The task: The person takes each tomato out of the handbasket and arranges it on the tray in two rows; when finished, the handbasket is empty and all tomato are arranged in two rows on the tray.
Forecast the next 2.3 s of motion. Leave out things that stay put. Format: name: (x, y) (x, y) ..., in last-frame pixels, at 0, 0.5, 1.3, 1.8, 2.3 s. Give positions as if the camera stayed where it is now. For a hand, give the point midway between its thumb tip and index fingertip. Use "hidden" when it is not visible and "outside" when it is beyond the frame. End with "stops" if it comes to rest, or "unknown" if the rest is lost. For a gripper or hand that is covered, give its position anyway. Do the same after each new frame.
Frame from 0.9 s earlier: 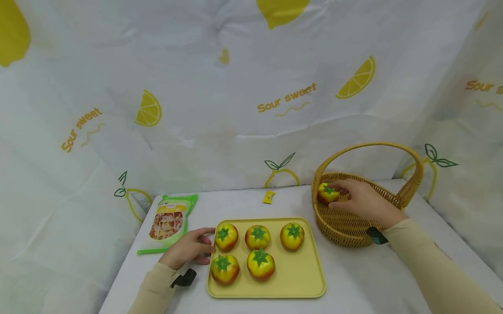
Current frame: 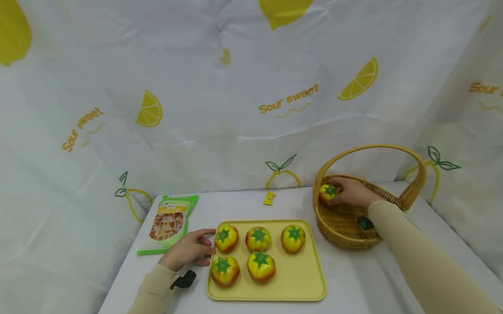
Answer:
yellow-red tomato with green top: (329, 193) (332, 196) (331, 223) (308, 257) (300, 269)
right hand: (332, 193) (335, 196) (333, 223) (311, 259) (301, 271)

